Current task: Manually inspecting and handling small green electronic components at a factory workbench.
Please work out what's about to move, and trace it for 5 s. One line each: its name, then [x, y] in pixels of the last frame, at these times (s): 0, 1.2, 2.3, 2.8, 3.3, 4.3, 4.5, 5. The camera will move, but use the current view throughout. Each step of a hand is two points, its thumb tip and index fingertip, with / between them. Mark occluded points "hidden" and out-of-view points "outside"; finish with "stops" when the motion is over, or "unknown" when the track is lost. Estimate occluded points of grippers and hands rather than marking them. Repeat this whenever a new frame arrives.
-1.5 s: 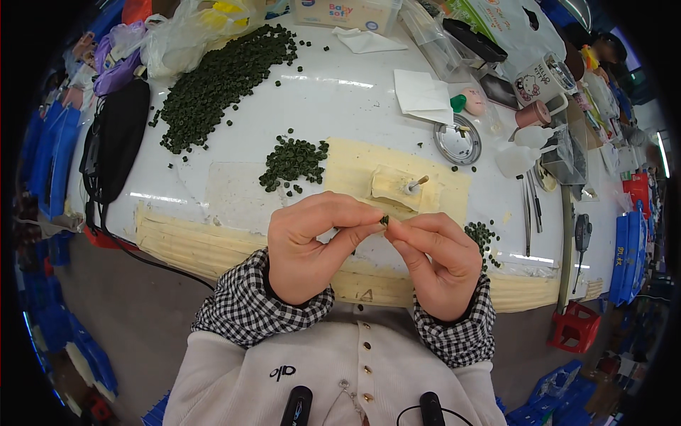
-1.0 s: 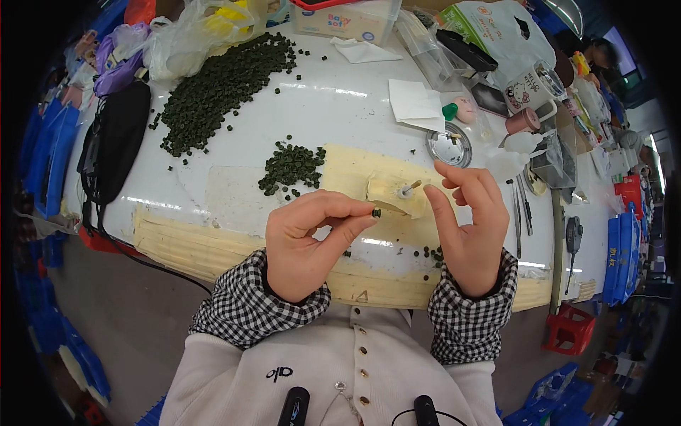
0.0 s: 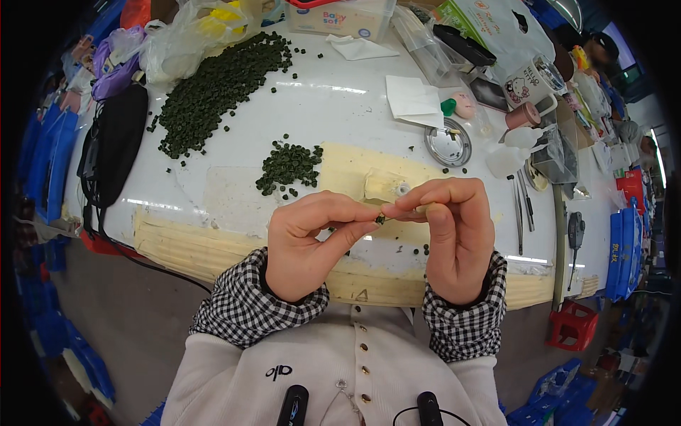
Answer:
needle applicator with tan handle: [413, 210] [413, 188] [404, 180] stops
small green component: [380, 219] [375, 214] [374, 212] [372, 210] [337, 220] hidden hidden hidden
left hand: [364, 229]/[373, 215] [361, 225]/[366, 212] [360, 221]/[365, 207] [360, 218]/[364, 205] [327, 225]/[325, 218] [310, 192]/[305, 187] [300, 198]/[298, 193] [284, 211]/[287, 199]
right hand: [430, 203]/[422, 196] [427, 186]/[436, 181] [387, 234]/[382, 210] [424, 218]/[427, 202] [419, 256]/[423, 252] [419, 245]/[424, 236] stops

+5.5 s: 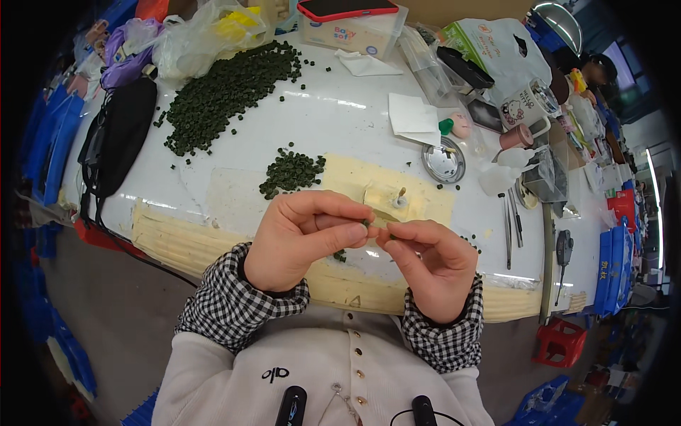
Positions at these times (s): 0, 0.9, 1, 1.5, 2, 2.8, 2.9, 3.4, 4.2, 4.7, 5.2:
needle applicator with tan handle: [401, 194] [401, 194] [401, 194] [401, 194] [401, 194] [401, 194] [401, 194] [401, 194] [401, 194] [401, 194] [430, 195]
small green component: [367, 224] [380, 242] [380, 241] [381, 240] [378, 233] [370, 223] stops
left hand: [351, 235]/[363, 219] [359, 251]/[369, 238] [361, 252]/[369, 237] [360, 249]/[364, 238] [358, 242]/[364, 229] [356, 236]/[364, 217] stops
right hand: [388, 249]/[388, 227] [380, 253]/[385, 237] [380, 252]/[385, 237] [380, 252]/[384, 236] [378, 250]/[378, 228] [374, 253]/[375, 220] [374, 253]/[375, 220] [374, 251]/[373, 220] [372, 251]/[368, 224] [414, 218]/[424, 192] [437, 202]/[443, 196]

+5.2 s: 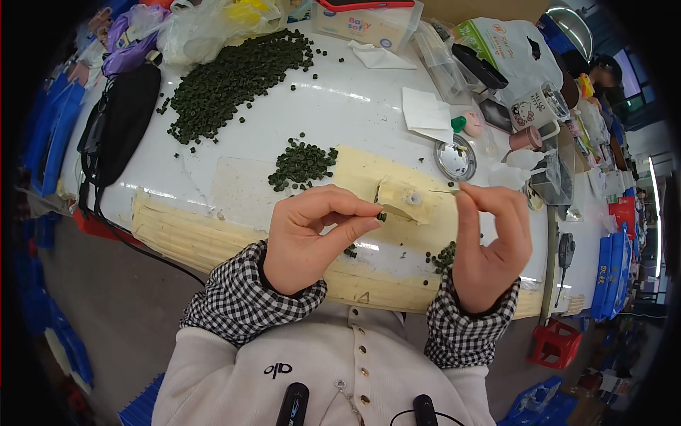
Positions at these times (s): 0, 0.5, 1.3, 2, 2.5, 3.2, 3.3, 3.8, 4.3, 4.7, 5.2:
needle applicator with tan handle: [448, 192] [421, 216] [431, 195] [419, 189] stops
small green component: [381, 216] [385, 223] [373, 219] [365, 203] [369, 207] [359, 214] [347, 232] hidden hidden hidden hidden
left hand: [368, 229]/[377, 212] [371, 232]/[379, 217] [361, 230]/[366, 215] [356, 213]/[362, 195] [358, 216]/[366, 204] [347, 221]/[350, 209] [335, 234]/[338, 225] [308, 230]/[312, 222] [290, 196]/[291, 190] [283, 200]/[291, 192] [340, 247]/[351, 230]
right hand: [453, 199]/[460, 194] [433, 215]/[429, 200] [445, 193]/[451, 189] [386, 237]/[383, 203] [385, 240]/[374, 209] [445, 229]/[446, 212] [446, 252]/[448, 242] [431, 283]/[436, 278] [420, 282]/[427, 278] [406, 269]/[408, 259] [403, 272]/[397, 251]

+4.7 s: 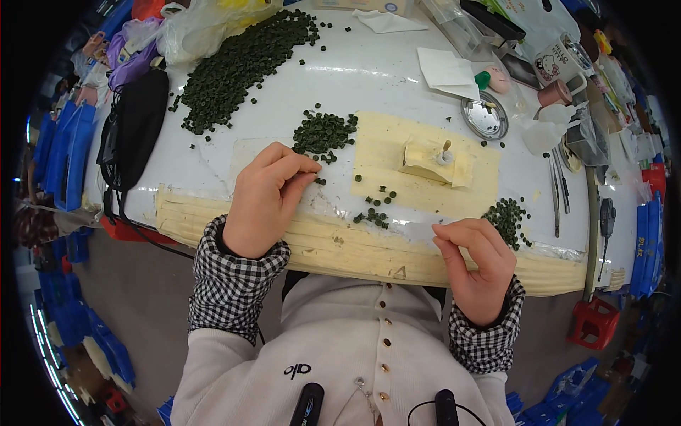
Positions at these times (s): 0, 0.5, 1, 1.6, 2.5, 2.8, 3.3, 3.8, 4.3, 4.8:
needle applicator with tan handle: [447, 146] [447, 146] [447, 146] [447, 146] [447, 146] [447, 146] [447, 146] [447, 146] [485, 155] [433, 185]
left hand: [305, 175]/[312, 166] [366, 217]/[377, 198] [396, 216]/[408, 193] [396, 232]/[405, 210] [392, 217]/[399, 196] [391, 216]/[398, 198] [393, 215]/[399, 198] [392, 212]/[396, 194] [386, 209]/[392, 194] [391, 213]/[396, 194]
right hand: [442, 239]/[444, 228] [439, 242]/[431, 218] [426, 227]/[429, 208] [415, 228]/[417, 204] [412, 233]/[410, 201] [410, 233]/[410, 202] [413, 232]/[411, 199] [469, 169]/[475, 148] [487, 160]/[498, 154] [438, 176]/[437, 174]

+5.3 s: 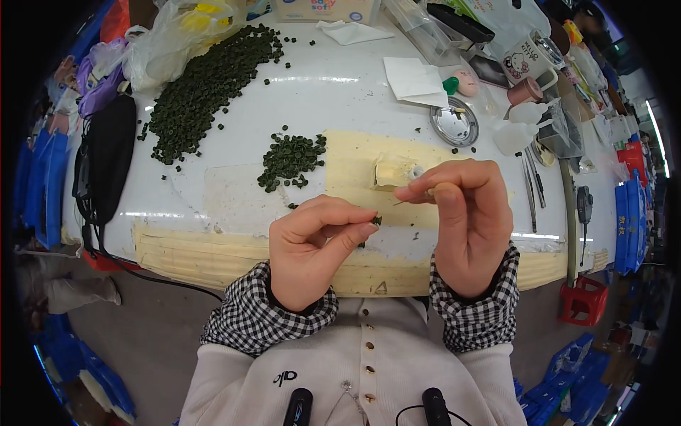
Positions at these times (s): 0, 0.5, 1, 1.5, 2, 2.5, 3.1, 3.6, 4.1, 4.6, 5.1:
needle applicator with tan handle: [419, 195] [421, 162] stops
small green component: [377, 220] [373, 215] [372, 213] [377, 219] [374, 216] [376, 218] [376, 217] [375, 218] [358, 224] hidden hidden
left hand: [366, 233]/[369, 214] [363, 227]/[366, 208] [362, 227]/[365, 208] [364, 230]/[371, 215] [362, 229]/[365, 210] [364, 231]/[369, 213] [365, 231]/[370, 213] [365, 231]/[368, 213] [343, 233]/[348, 221] [306, 220]/[312, 206] [284, 213]/[287, 200]
right hand: [429, 185]/[429, 184] [438, 176]/[444, 157] [389, 243]/[379, 211] [394, 246]/[385, 216] [391, 247]/[384, 213] [394, 246]/[385, 216] [393, 245]/[383, 216] [391, 246]/[384, 217] [457, 226]/[460, 209] [444, 237]/[450, 226] [433, 245]/[434, 232]

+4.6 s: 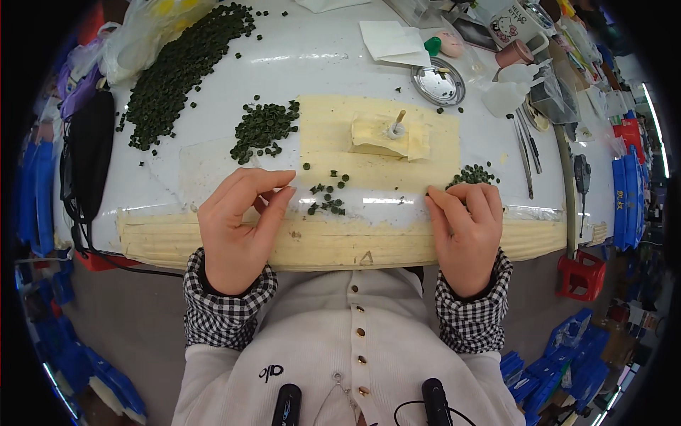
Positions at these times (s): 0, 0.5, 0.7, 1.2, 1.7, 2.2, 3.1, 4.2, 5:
small green component: hidden [270, 177] [274, 177] [346, 190] [364, 187] [362, 188] [356, 175] [354, 179] [358, 181]
left hand: [282, 190]/[287, 175] [260, 186]/[263, 172] [262, 183]/[266, 170] [330, 203]/[339, 184] [351, 205]/[361, 180] [347, 208]/[352, 186] [338, 196]/[343, 180] [338, 191]/[322, 130] [344, 192]/[334, 157]
right hand: [434, 203]/[439, 191] [422, 213]/[422, 197] [419, 211]/[421, 199] [406, 200]/[412, 188] [376, 192]/[379, 182] [374, 193]/[375, 182] [374, 200]/[365, 174] [372, 206]/[361, 177] [375, 207]/[363, 179]

